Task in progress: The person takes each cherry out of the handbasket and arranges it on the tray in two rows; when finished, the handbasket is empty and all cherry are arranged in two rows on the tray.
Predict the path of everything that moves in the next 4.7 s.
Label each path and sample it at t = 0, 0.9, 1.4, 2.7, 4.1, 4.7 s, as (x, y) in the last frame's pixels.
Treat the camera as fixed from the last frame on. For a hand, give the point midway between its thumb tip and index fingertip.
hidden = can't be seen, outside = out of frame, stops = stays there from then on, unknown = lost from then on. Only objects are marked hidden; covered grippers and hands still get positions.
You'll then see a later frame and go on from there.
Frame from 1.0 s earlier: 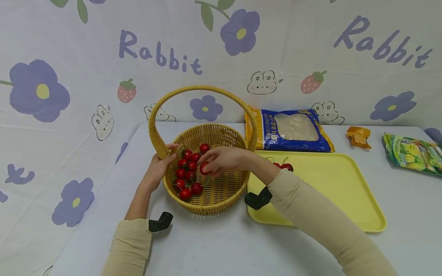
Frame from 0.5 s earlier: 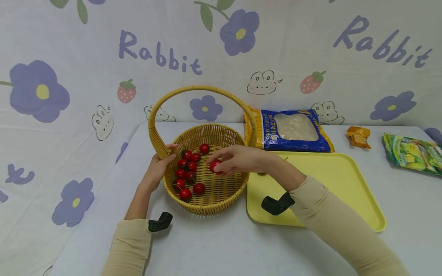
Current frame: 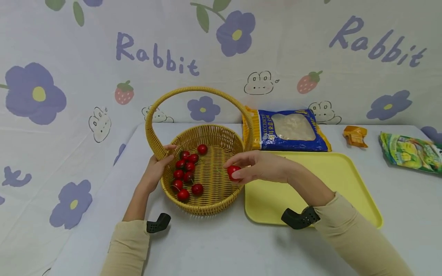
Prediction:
red cherry: (234, 172) (287, 178) (300, 172) (296, 168) hidden hidden
right hand: (233, 169) (284, 172) (296, 167) (291, 162) (275, 156) (240, 162)

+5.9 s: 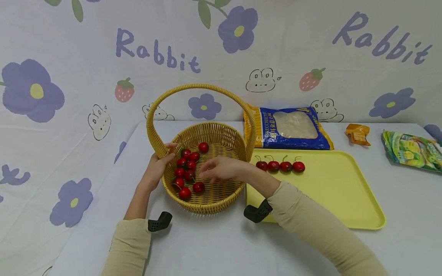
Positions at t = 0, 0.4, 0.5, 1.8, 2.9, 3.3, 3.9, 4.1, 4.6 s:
red cherry: (198, 187) (198, 187) (198, 194) (205, 179) (259, 170) (280, 171) (310, 169) (315, 170) (316, 168)
right hand: (206, 172) (201, 182) (201, 187) (206, 180) (254, 170) (273, 171) (301, 168) (305, 165) (305, 163)

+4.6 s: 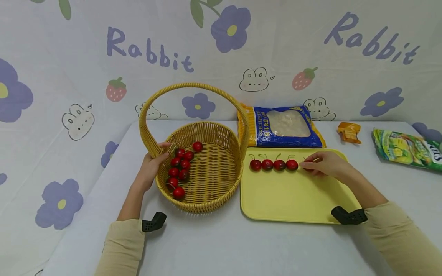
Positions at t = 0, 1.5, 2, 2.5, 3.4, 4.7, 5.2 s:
right hand: (299, 162) (298, 160) (298, 158) (307, 150) (271, 155) (198, 169) (191, 177)

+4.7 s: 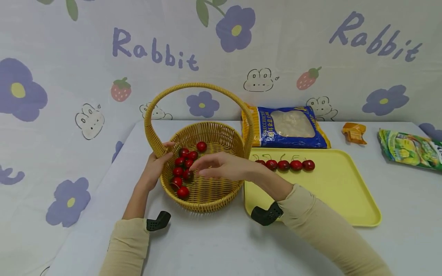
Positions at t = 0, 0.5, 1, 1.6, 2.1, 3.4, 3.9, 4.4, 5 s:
red cherry: (183, 192) (183, 192) (183, 192) (182, 193) (189, 186) (235, 171) (276, 161) (303, 144) (321, 154)
right hand: (203, 169) (195, 177) (192, 182) (188, 191) (194, 184) (235, 167) (271, 157) (298, 141) (314, 148)

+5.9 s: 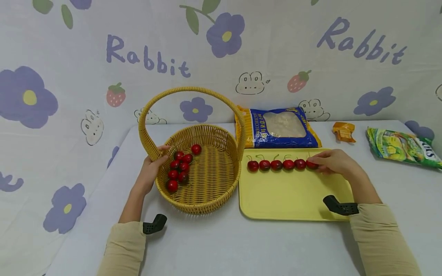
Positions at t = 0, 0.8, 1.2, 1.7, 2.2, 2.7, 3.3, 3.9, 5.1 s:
right hand: (305, 158) (305, 157) (307, 156) (306, 137) (292, 127) (259, 138) (211, 153) (188, 162) (178, 185)

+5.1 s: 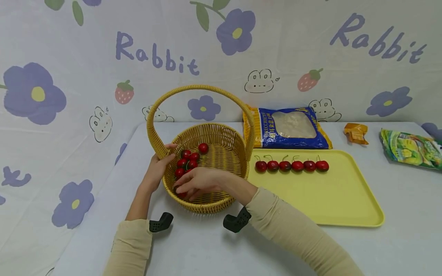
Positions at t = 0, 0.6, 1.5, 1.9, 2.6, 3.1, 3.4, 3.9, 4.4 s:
red cherry: (181, 192) (195, 175) (248, 177) (279, 171) (315, 155) (327, 151) (333, 154) (336, 163) (333, 168)
right hand: (185, 184) (199, 168) (245, 172) (274, 167) (310, 153) (322, 148) (326, 150) (328, 156) (326, 163)

